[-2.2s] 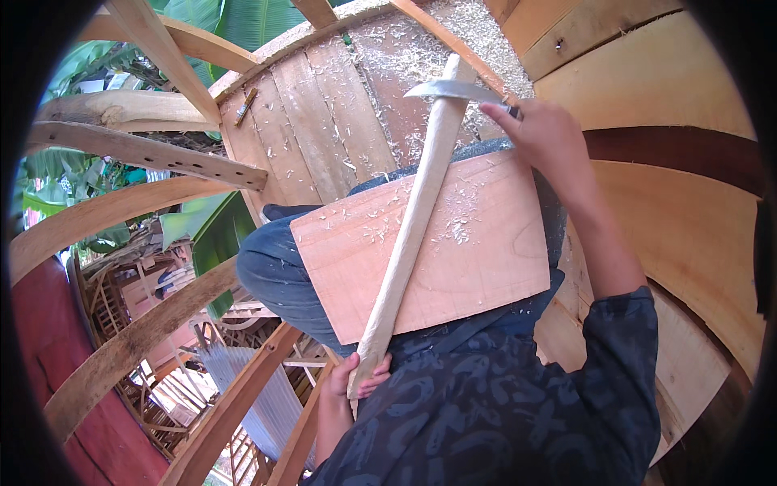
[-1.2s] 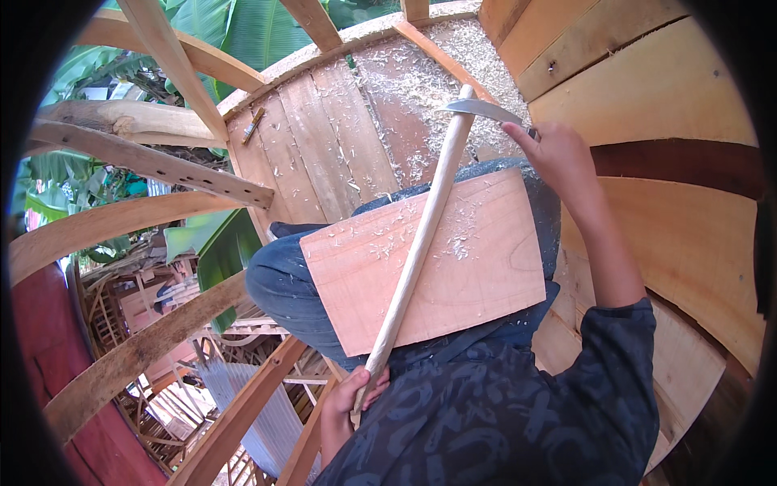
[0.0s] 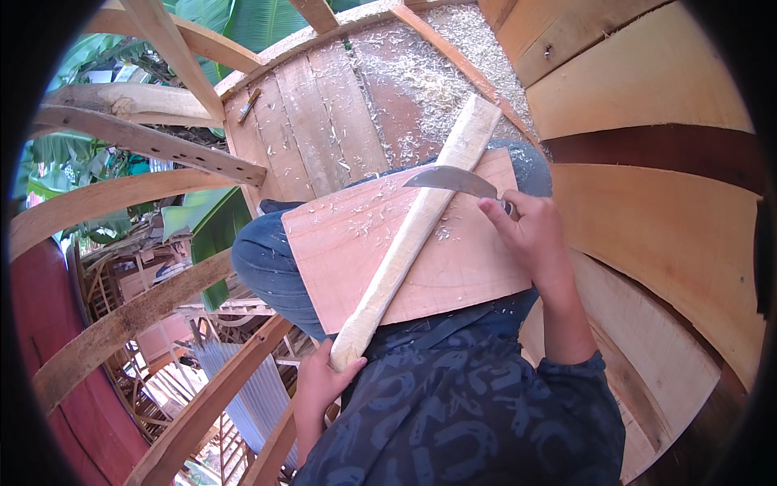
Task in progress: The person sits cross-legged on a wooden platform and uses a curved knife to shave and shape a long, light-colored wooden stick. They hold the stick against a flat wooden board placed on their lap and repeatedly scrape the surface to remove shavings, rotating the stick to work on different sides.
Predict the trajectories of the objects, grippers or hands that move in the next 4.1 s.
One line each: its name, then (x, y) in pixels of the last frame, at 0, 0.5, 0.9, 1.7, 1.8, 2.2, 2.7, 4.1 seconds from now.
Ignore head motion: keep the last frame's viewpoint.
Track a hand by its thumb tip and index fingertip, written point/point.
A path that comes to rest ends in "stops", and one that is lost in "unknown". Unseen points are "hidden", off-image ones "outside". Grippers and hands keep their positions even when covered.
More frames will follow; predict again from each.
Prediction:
long pale wooden stick: (415, 228) (419, 225) (427, 235) (436, 239) (437, 234) (435, 236) (433, 236) (414, 232)
curved knife: (469, 183) (457, 222) (534, 133) (478, 209) (481, 197) (555, 109) (542, 120) (468, 146)
left hand: (362, 363)/(340, 346) (373, 351)/(351, 338) (378, 356)/(354, 348) (383, 360)/(354, 356) (383, 359)/(352, 356) (382, 362)/(355, 356) (381, 365)/(356, 359) (381, 357)/(374, 342)
right hand: (477, 202)/(504, 218) (465, 237)/(505, 238) (542, 153)/(574, 184) (485, 227)/(529, 227) (489, 216)/(533, 215) (545, 137)/(575, 171) (537, 143)/(569, 175) (478, 164)/(523, 170)

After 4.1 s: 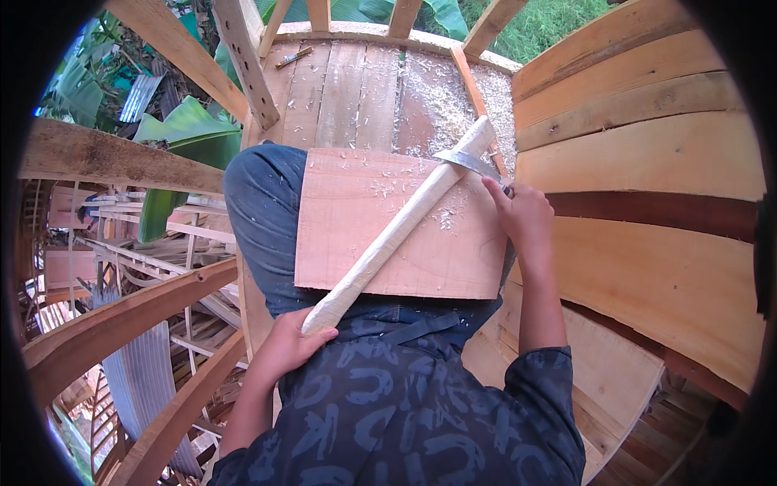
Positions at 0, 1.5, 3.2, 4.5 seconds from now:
long pale wooden stick: (407, 219) (394, 206) (434, 106) (375, 109)
curved knife: (478, 166) (451, 150) (523, 197) hidden
left hand: (336, 332)/(327, 318) (322, 330)/(320, 323) (331, 260)/(320, 236) (320, 238)/(322, 204)
right hand: (484, 180)/(509, 201) (462, 165)/(494, 184) (509, 204)/(506, 219) unknown

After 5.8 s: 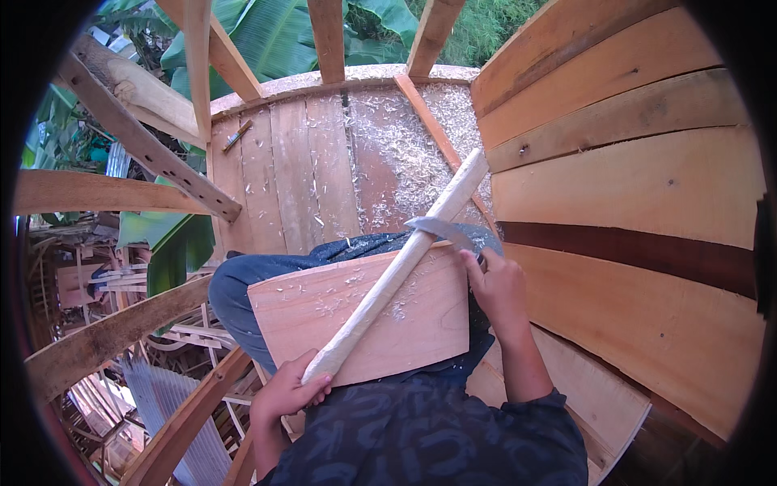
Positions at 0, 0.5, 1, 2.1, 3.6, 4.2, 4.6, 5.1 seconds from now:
curved knife: (452, 234) (471, 211) (429, 242) (448, 232) (422, 257) (455, 213) (460, 201) (437, 219)
left hand: (329, 375)/(329, 372) (327, 377)/(332, 364) (330, 376)/(334, 357) unknown
right hand: (463, 257)/(480, 268) (474, 234)/(491, 250) (439, 254)/(466, 258) (456, 249)/(484, 260) (442, 257)/(473, 264) (454, 235)/(483, 250) (455, 234)/(481, 247) (448, 239)/(468, 247)

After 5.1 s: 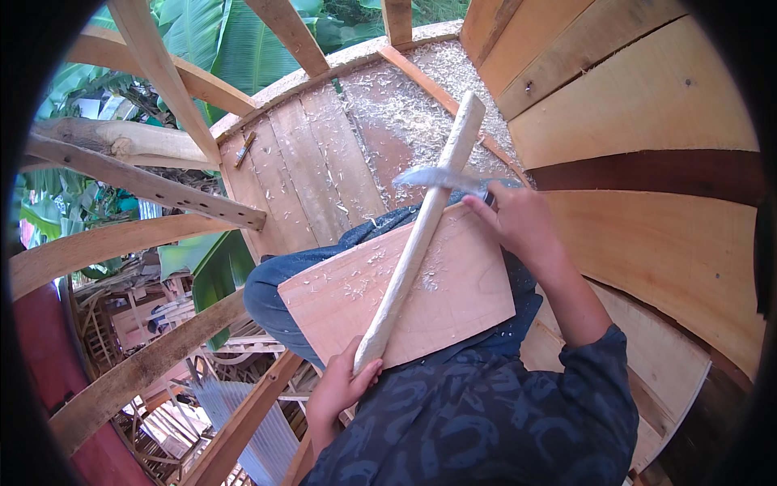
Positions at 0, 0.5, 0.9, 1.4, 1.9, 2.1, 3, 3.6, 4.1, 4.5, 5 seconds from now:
long pale wooden stick: (420, 237) (419, 234) (410, 255) (404, 263) (403, 263) (400, 265) stops
curved knife: (452, 180) (468, 166) (447, 226) (429, 259) (468, 206) (464, 214) (453, 211) (434, 244) (448, 213) (439, 240) (430, 249)
left hand: (379, 361)/(375, 345) (376, 362)/(373, 348) (348, 378)/(344, 364) (347, 389)/(332, 389) stops
right hand: (466, 199)/(493, 202) (473, 209)/(488, 189) (473, 266)/(461, 261) (475, 270)/(457, 267) (486, 249)/(488, 228) (486, 263)/(475, 252) (479, 258)/(466, 250) (474, 264)/(460, 257) (474, 252)/(461, 246) (484, 255)/(470, 246) (475, 261)/(460, 258)

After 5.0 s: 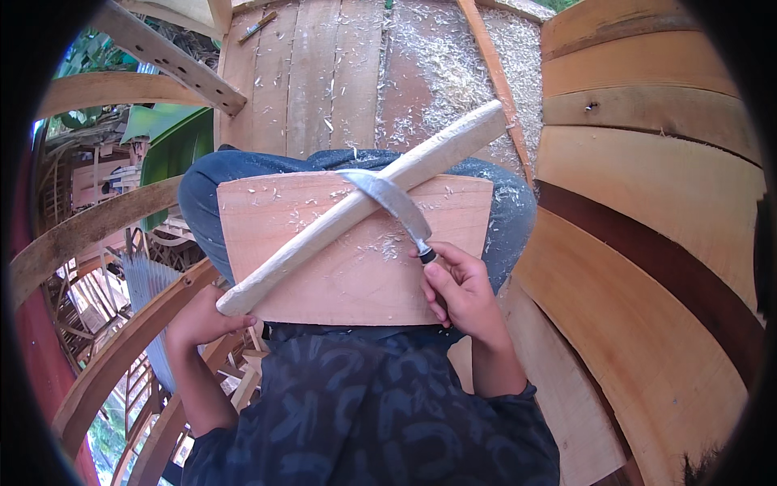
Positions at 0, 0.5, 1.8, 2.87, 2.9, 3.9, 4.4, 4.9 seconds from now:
long pale wooden stick: (357, 207) (381, 205) (394, 218) (386, 227) (386, 228) (391, 224) stops
curved knife: (404, 210) (466, 213) (395, 271) (449, 239) (422, 256) (438, 234) (431, 237) (419, 243)
left hand: (253, 325)/(240, 319) (293, 330)/(282, 324) (308, 319)/(293, 307) (313, 328)/(307, 320) (313, 327)/(307, 320) (314, 328)/(305, 322) (303, 327)/(282, 313) (297, 325)/(278, 304)
right hand: (448, 247)/(432, 235) (450, 269)/(454, 267) (403, 299)/(422, 300) (446, 272)/(463, 282) (431, 281)/(450, 289) (446, 261)/(464, 274) (441, 267)/(460, 278) (431, 271)/(455, 285)

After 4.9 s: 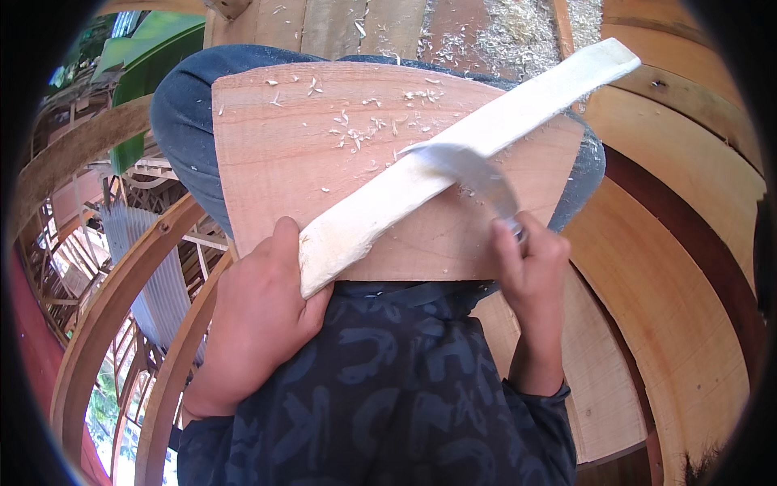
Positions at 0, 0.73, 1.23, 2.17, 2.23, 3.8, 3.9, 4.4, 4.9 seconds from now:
long pale wooden stick: (461, 148) (453, 155) (462, 153) (459, 161) (465, 161) (470, 213) (478, 216) (496, 219) (491, 220)
curved knife: (483, 179) (482, 199) (429, 230) (518, 214) (453, 241) (525, 204) (527, 203) (544, 208) (550, 211)
pile of wood shavings: (520, 32) (520, 32) (520, 32) (520, 32) (520, 32) (517, 9) stops
left hand: (319, 278)/(293, 250) (325, 278)/(296, 254) (341, 278)/(311, 251) (357, 276)/(320, 250) (359, 274)/(322, 248) (423, 21)/outside (444, 4)/outside outside outside
right hand: (500, 216)/(517, 235) (492, 235)/(515, 249) (446, 263)/(475, 273) (510, 251)/(520, 267) (471, 265)/(489, 280) (515, 205)/(528, 213) (511, 212)/(525, 218) (517, 209)/(527, 213) (521, 211)/(526, 206)

